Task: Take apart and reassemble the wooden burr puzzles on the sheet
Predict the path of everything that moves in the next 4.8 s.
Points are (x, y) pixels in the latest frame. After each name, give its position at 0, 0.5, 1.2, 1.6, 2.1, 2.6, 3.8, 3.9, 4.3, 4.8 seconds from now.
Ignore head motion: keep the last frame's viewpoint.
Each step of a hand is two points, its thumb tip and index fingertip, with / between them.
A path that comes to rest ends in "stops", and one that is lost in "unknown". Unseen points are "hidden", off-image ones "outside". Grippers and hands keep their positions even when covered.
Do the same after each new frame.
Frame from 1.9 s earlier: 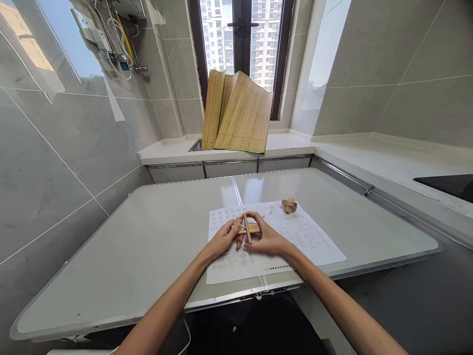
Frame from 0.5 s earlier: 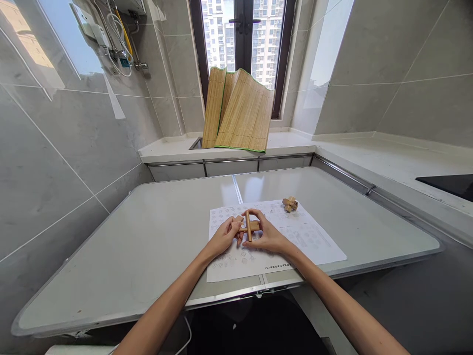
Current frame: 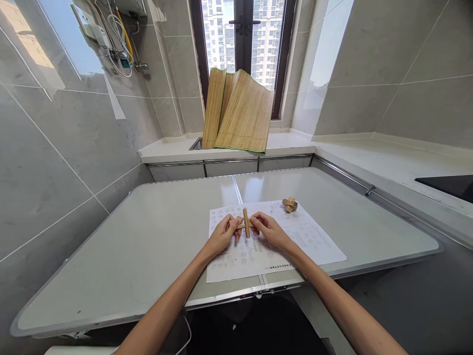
dark wooden cross puzzle: (246, 224) (255, 210) (250, 212) (247, 214) stops
notched wooden puzzle slat: (239, 231) (235, 224) (228, 205) (244, 211) stops
left hand: (240, 220)/(236, 229) (235, 224)/(229, 223) (227, 211)/(231, 221) (238, 217)/(241, 228) (239, 217)/(240, 228) (238, 217)/(241, 228) (245, 222)/(243, 232) (244, 222)/(243, 232) (243, 221)/(241, 231) (240, 218)/(238, 227)
right hand: (253, 218)/(251, 223) (263, 208)/(260, 213) (256, 215)/(256, 218) (252, 221)/(253, 224) stops

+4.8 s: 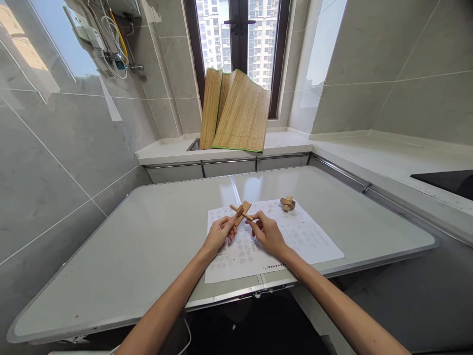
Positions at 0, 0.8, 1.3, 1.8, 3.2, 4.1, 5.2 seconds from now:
dark wooden cross puzzle: (242, 214) (265, 205) (274, 204) stops
right hand: (250, 221)/(251, 223) (269, 207)/(275, 213) (276, 206)/(281, 211) (254, 222)/(258, 226) (254, 229)/(256, 232) (254, 229)/(256, 232) (266, 209)/(268, 215)

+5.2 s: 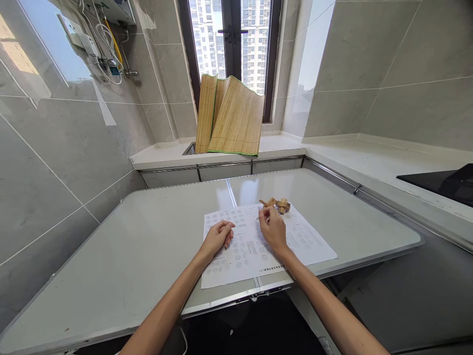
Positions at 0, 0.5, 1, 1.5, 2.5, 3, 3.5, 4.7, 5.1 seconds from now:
light wooden burr puzzle: (283, 206) (283, 206) (287, 197) (258, 207) (227, 221) (228, 223) (230, 225) (217, 225) (215, 233)
left hand: (233, 224)/(235, 229) (233, 224)/(235, 230) (233, 225)/(235, 230) (237, 228)/(235, 229) (235, 226)/(229, 218) (237, 230)/(230, 215) (238, 231)/(232, 215) (221, 220)/(210, 214) (223, 238)/(210, 228)
right hand: (262, 212)/(263, 218) (286, 204)/(292, 203) (291, 196)/(292, 200) (262, 208)/(261, 211) (235, 225)/(235, 223) (233, 233)/(232, 227) (235, 232)/(232, 221) (236, 230)/(238, 227) (237, 231)/(238, 226)

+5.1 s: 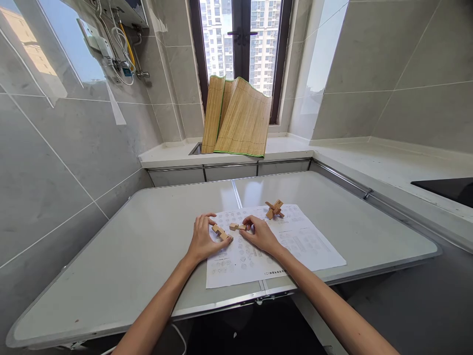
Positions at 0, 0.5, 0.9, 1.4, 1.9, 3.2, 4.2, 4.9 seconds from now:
dark wooden cross puzzle: (275, 210) (275, 210) (275, 210) (275, 210) (275, 210) (275, 208) (243, 215) (236, 233)
light wooden burr puzzle: (221, 233) (223, 236) (230, 233) (230, 234) (222, 227) (223, 226) (217, 224) (217, 224)
left hand: (229, 238)/(216, 227) (229, 242)/(218, 230) (230, 243)/(225, 229) (235, 243)/(231, 225) (229, 231)/(223, 220) (227, 229)/(224, 218) (231, 231)/(229, 220) (241, 252)/(236, 219)
right hand: (243, 231)/(244, 227) (242, 234)/(243, 229) (239, 238)/(239, 231) (240, 240)/(237, 234) (243, 234)/(238, 230) (277, 206)/(277, 209) (248, 219)/(252, 230) (243, 226)/(247, 239)

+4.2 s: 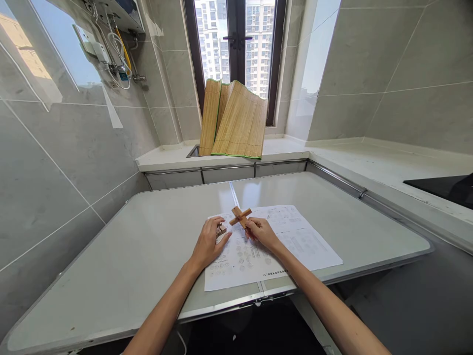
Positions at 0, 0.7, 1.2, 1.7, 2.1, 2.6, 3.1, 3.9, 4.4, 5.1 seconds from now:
dark wooden cross puzzle: (241, 217) (233, 235) (231, 235) (232, 232) (234, 224) (246, 211) (245, 216) (242, 219) (238, 224) (237, 231)
notched wooden puzzle slat: hidden hidden hidden hidden hidden (228, 228) (231, 239) (232, 238) (232, 238) hidden
slotted wooden puzzle slat: hidden hidden hidden hidden hidden (240, 208) (239, 215) (235, 218) (232, 224) hidden
left hand: (228, 233)/(227, 222) (239, 254)/(234, 221) (239, 254)/(232, 220) (239, 251)/(233, 217) (236, 241)/(237, 232) (229, 232)/(230, 225) (233, 239)/(233, 237) (229, 236)/(227, 237) (229, 234)/(226, 216) (231, 238)/(237, 228)
right hand: (246, 221)/(250, 232) (241, 228)/(245, 241) (239, 229)/(241, 240) (239, 228)/(239, 239) (241, 223)/(241, 235) (253, 211)/(250, 217) (252, 213)/(249, 219) (250, 215)/(246, 222) (245, 218)/(240, 227) (241, 225)/(235, 223)

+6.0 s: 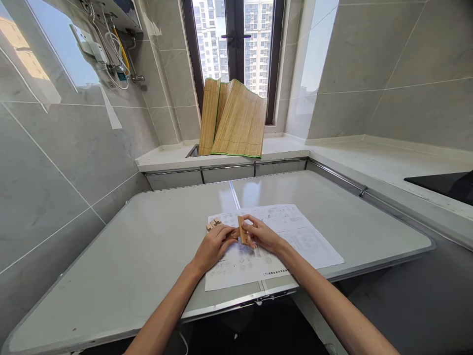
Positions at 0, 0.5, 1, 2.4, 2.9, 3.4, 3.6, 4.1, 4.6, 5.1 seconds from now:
dark wooden cross puzzle: (242, 230) (241, 228) (242, 227) (245, 228) (247, 228) (250, 220) (249, 221) (245, 224) (236, 246) (234, 252)
slotted wooden puzzle slat: (234, 234) (234, 232) (235, 230) (236, 232) (237, 233) (236, 236) (237, 242) (234, 245) hidden hidden
left hand: (234, 239)/(237, 230) (234, 239)/(237, 231) (234, 239)/(235, 231) (236, 237)/(234, 238) (236, 237)/(236, 237) (235, 239)/(232, 241) (235, 243)/(232, 245) (232, 247)/(229, 248) (230, 246)/(230, 243) (227, 239)/(230, 239)
right hand: (243, 224)/(240, 225) (243, 224)/(240, 221) (245, 224)/(239, 218) (245, 221)/(241, 232) (248, 220)/(249, 232) (251, 213)/(247, 219) (249, 215)/(246, 221) (246, 219)/(245, 226) (236, 234)/(241, 241) (236, 239)/(237, 245)

